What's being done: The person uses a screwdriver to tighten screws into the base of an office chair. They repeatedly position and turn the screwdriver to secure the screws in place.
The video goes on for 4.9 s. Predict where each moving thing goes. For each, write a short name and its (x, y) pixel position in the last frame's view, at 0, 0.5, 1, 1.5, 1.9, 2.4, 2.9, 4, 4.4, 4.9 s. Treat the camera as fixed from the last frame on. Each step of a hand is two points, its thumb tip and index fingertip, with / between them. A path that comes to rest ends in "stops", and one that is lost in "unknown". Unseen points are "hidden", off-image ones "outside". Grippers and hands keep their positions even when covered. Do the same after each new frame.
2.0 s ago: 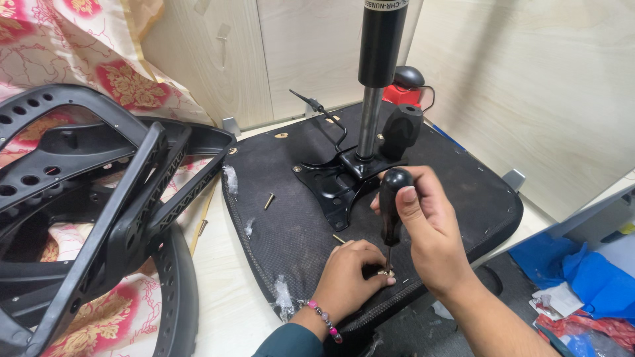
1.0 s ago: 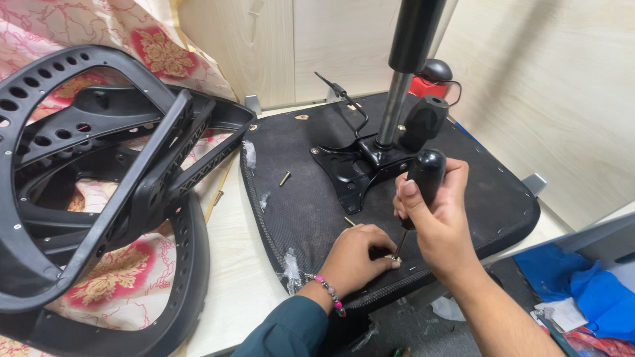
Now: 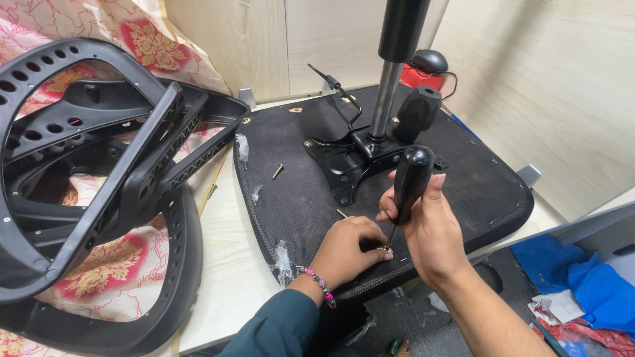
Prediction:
black-handled screwdriver: (406, 194) (398, 187) (388, 187) (379, 188) (394, 186) (393, 183) (383, 189) (401, 183) (389, 184) (385, 186)
right hand: (443, 175)/(391, 180) (416, 178)/(387, 187) (398, 180)/(379, 185) (381, 185)/(372, 189) (420, 172)/(381, 191) (384, 192)/(382, 188) (378, 202)/(377, 192) (414, 183)/(386, 194) (394, 189)/(374, 196) (386, 194)/(375, 197)

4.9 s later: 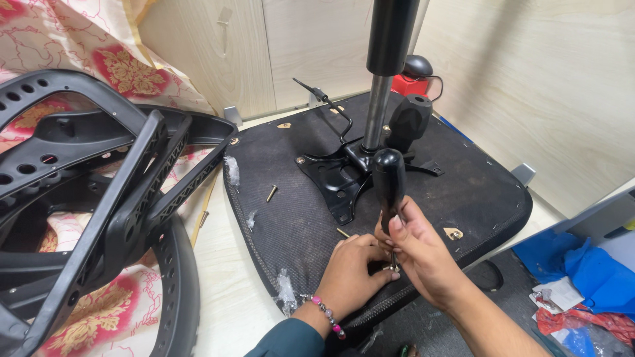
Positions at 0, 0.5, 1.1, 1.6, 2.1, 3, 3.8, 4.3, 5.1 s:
black-handled screwdriver: (391, 204) (382, 203) (401, 214) (451, 206) (412, 205) (383, 217) (400, 227) (391, 237) (409, 226)
right hand: (393, 214)/(380, 215) (403, 208)/(376, 214) (420, 215)/(381, 228) (444, 216)/(422, 212) (419, 218)/(391, 215) (403, 226)/(371, 231) (420, 232)/(387, 225) (420, 229)/(377, 255) (414, 239)/(415, 224)

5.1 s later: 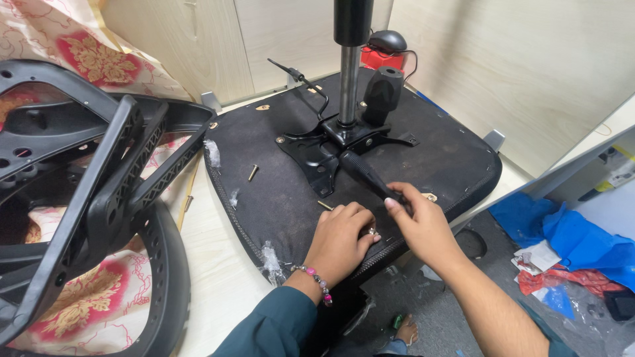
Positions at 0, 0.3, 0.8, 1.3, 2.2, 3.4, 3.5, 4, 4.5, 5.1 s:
black-handled screwdriver: (385, 192) (368, 202) (363, 201) (368, 203) stops
left hand: (380, 237)/(372, 227) (378, 236)/(372, 221) (378, 238)/(369, 227) (371, 235)/(371, 226) (381, 246)/(370, 226) (375, 244)/(374, 210) (375, 243)/(373, 209) (370, 235)/(368, 206) (357, 232)/(369, 207) (353, 227)/(366, 209)
right hand: (389, 203)/(390, 191) (375, 213)/(372, 193) (379, 206)/(385, 199) (362, 229)/(380, 236) (377, 238)/(370, 229) (369, 235)/(374, 226) (372, 233)/(372, 226) (373, 237)/(371, 226) (367, 237)/(385, 244) (366, 235)/(375, 230)

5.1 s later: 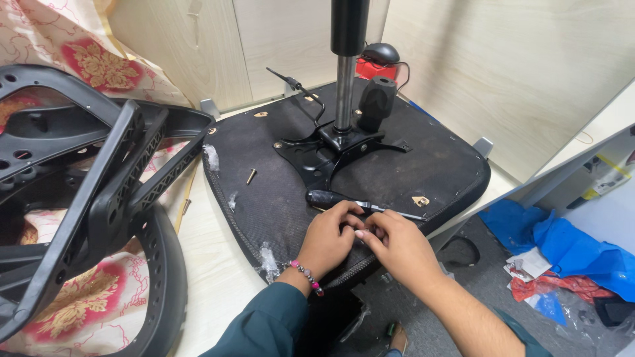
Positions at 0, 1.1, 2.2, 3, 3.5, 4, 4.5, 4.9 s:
black-handled screwdriver: (361, 204) (361, 204) (361, 204) (365, 197) (419, 162) (393, 175) (391, 179) (378, 180)
left hand: (347, 227)/(359, 211) (351, 217)/(357, 219) (361, 228)/(364, 222) (371, 234)/(370, 231) (372, 235)/(369, 229) (369, 235)/(367, 229) (371, 236)/(364, 233) (369, 234)/(362, 233)
right hand: (359, 235)/(367, 230) (356, 234)/(380, 239) (389, 212)/(390, 198) (400, 206)/(400, 211) (392, 194)/(391, 196) (374, 217)/(373, 203) (369, 213)/(371, 203) (364, 215)/(365, 210)

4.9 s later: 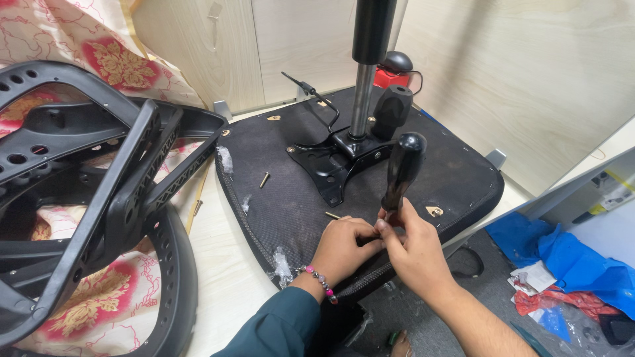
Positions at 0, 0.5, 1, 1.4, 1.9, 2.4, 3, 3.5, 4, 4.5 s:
black-handled screwdriver: (396, 188) (391, 193) (404, 187) (396, 188) (405, 188) (400, 184) (384, 183) (392, 179) (381, 177) (379, 185)
right hand: (381, 223)/(382, 219) (380, 219)/(382, 213) (389, 214)/(395, 183) (376, 204)/(379, 190) (419, 186)/(383, 191) (422, 167)/(383, 197) (404, 173)/(370, 198) (409, 177)/(379, 194) (397, 178)/(373, 193) (393, 181)/(373, 197)

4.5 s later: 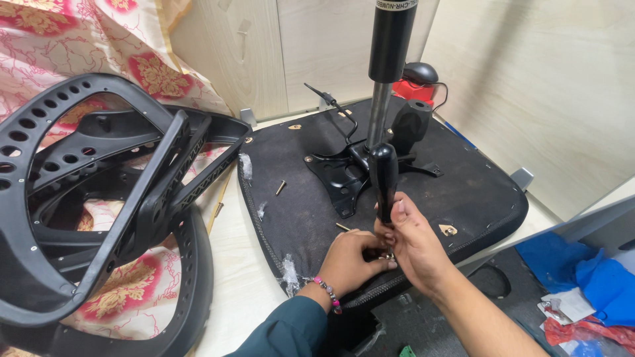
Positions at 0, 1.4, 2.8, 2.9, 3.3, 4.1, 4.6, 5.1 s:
black-handled screwdriver: (385, 200) (383, 199) (398, 200) (405, 199) (405, 198) (418, 229) (403, 238) (404, 236)
right hand: (399, 197)/(379, 212) (401, 193)/(373, 217) (404, 210)/(389, 205) (411, 204)/(394, 208) (412, 210)/(384, 211) (412, 240)/(420, 220) (408, 245)/(405, 229) (385, 255)/(401, 261)

